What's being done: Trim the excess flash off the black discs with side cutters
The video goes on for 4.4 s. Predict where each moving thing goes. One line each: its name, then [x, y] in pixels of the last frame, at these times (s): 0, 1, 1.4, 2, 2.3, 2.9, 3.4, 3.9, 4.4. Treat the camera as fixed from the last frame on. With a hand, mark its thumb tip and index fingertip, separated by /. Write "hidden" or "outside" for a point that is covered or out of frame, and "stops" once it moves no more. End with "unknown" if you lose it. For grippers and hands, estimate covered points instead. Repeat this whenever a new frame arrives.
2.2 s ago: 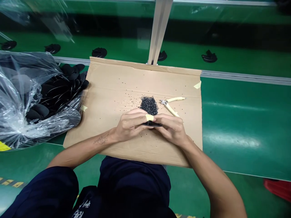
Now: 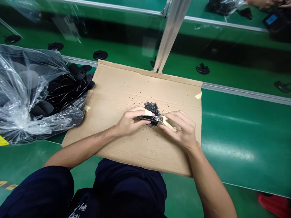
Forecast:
yellow-handled side cutters: [165, 122] [163, 122] [167, 119] [172, 124] [167, 121] [166, 123] [165, 123] [169, 116] [171, 115]
black disc with curved piece attached: [147, 119] [148, 122] [148, 118] [151, 120] [150, 120] [150, 122] [149, 124] [152, 107] [140, 59]
left hand: [151, 121]/[154, 116] [150, 119]/[154, 117] [150, 118]/[150, 114] [145, 117]/[152, 116] [144, 117]/[152, 117] [148, 122]/[153, 120] [149, 124]/[154, 121] [143, 105]/[145, 103] [126, 59]/[128, 57]
right hand: [160, 124]/[160, 115] [159, 122]/[159, 115] [157, 123]/[161, 115] [164, 123]/[165, 118] [164, 120]/[160, 116] [162, 122]/[159, 118] [162, 121]/[157, 118] [165, 115]/[163, 109] [167, 114]/[167, 108]

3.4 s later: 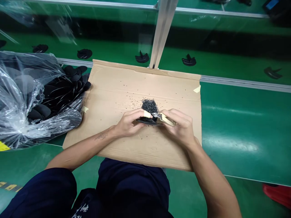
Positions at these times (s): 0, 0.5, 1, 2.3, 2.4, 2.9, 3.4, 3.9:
yellow-handled side cutters: [165, 118] [164, 111] [164, 108] [167, 108] [169, 106] [171, 103] stops
black disc with curved piece attached: [148, 121] [148, 102] [134, 54] [103, 38] stops
curved black plastic piece with stem: [142, 58] [142, 58] [142, 58] [137, 56] [139, 44] [164, 118] stops
bunch of black oval discs: hidden hidden hidden hidden hidden [65, 77] [73, 79] [88, 88]
left hand: [148, 120]/[153, 117] [141, 101]/[143, 99] [121, 56]/[124, 53] [143, 41]/[142, 37] [145, 42]/[145, 36] [134, 109]/[139, 102] [71, 95]/[70, 82] [84, 90]/[88, 87]
right hand: [162, 116]/[157, 114] [165, 111]/[162, 105] [166, 109]/[166, 104] [166, 110]/[167, 104] [168, 108]/[168, 100] [164, 111]/[160, 109] stops

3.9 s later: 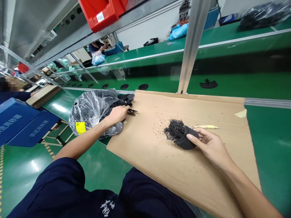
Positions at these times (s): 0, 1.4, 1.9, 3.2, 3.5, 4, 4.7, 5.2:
curved black plastic piece with stem: [187, 139] [186, 140] [209, 116] [191, 115] stops
clear plastic bag of black discs: [97, 113] [97, 113] [95, 112] [87, 110] [89, 110] [90, 110] [94, 112] [95, 112]
bunch of black oval discs: [129, 110] [138, 115] [139, 112] stops
left hand: [126, 111]/[128, 110] [132, 110]/[134, 105] [118, 122]/[116, 121] [106, 120]/[105, 126] [106, 120]/[105, 126] [110, 121]/[106, 128] [105, 138]/[98, 144] [115, 122]/[115, 116]
right hand: [186, 134]/[184, 132] [184, 134]/[184, 133] [204, 117]/[208, 114] [109, 118]/[109, 120] [110, 114]/[109, 115] [114, 109]/[112, 108] [127, 93]/[126, 93] [126, 97]/[128, 95]

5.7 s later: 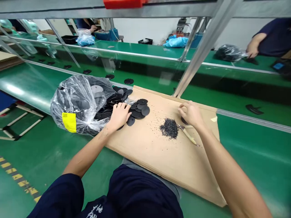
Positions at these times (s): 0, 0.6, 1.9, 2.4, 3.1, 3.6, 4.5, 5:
curved black plastic piece with stem: [186, 119] [189, 120] [194, 121] [183, 128] [182, 130] [182, 134] [181, 135] [175, 132]
black oval disc: hidden hidden [146, 95] [168, 115] [171, 130] [174, 135] [174, 136] [172, 133]
bunch of black oval discs: [138, 110] [145, 113] [150, 105] stops
left hand: [131, 112]/[130, 107] [144, 106]/[143, 103] [147, 94]/[146, 93] [170, 116]/[162, 112] [171, 133]/[173, 128] [171, 129]/[178, 126] [174, 132]/[180, 124] [174, 134]/[178, 129]
right hand: [178, 108]/[177, 108] [190, 121]/[191, 114] [189, 122]/[191, 123] [182, 126]/[181, 128] [178, 129]/[174, 130] [176, 131]/[173, 135] [175, 131]/[173, 136] [174, 136]/[171, 134]

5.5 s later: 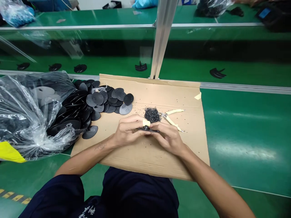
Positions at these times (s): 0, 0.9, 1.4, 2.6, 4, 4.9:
yellow-handled side cutters: [170, 117] [170, 117] [170, 117] [161, 121] [159, 128] [161, 124]
curved black plastic piece with stem: [149, 130] [143, 136] [146, 125] [143, 119] [148, 122] [148, 123]
black oval disc: [148, 130] [139, 137] [145, 125] [141, 119] [146, 122] [146, 123]
left hand: [150, 129]/[152, 124] [149, 131]/[149, 131] [147, 124]/[153, 123] [146, 121]/[150, 115] [140, 119]/[149, 117] [147, 124]/[146, 119]
right hand: [151, 130]/[146, 130] [151, 132]/[149, 132] [154, 125]/[151, 127] [156, 125]/[156, 113] [156, 125]/[153, 122] [163, 119]/[158, 118]

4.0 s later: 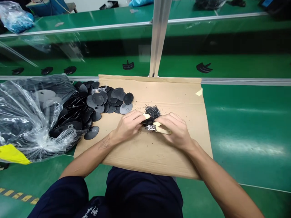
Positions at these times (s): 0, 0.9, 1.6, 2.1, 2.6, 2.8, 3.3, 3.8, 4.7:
yellow-handled side cutters: [159, 128] [162, 123] [171, 111] [175, 111] [175, 111] [175, 111] [178, 110] stops
curved black plastic piece with stem: [147, 122] [147, 123] [131, 55] [114, 65] [98, 66] stops
black oval disc: [145, 122] [145, 123] [127, 54] [113, 65] [98, 66] stops
curved black plastic piece with stem: [128, 65] [128, 65] [128, 65] [128, 65] [127, 61] [125, 64] [127, 55] [171, 122] [161, 125]
black oval disc: [128, 98] [128, 98] [128, 98] [128, 98] [128, 98] [128, 98] [128, 98] [130, 97] [149, 121]
left hand: [140, 119]/[149, 117] [147, 124]/[146, 119] [117, 60]/[120, 61] [105, 70]/[108, 68] [121, 65]/[119, 63] [129, 66]/[125, 63] [133, 63]/[133, 59] [135, 100]/[134, 95] [150, 121]/[149, 113]
right hand: [156, 124]/[153, 122] [163, 118]/[158, 117] [165, 111]/[169, 108] [171, 110]/[173, 106] [170, 111]/[172, 106] [170, 112]/[172, 108] [169, 111]/[166, 102] [162, 114]/[163, 110] [153, 124]/[156, 123]

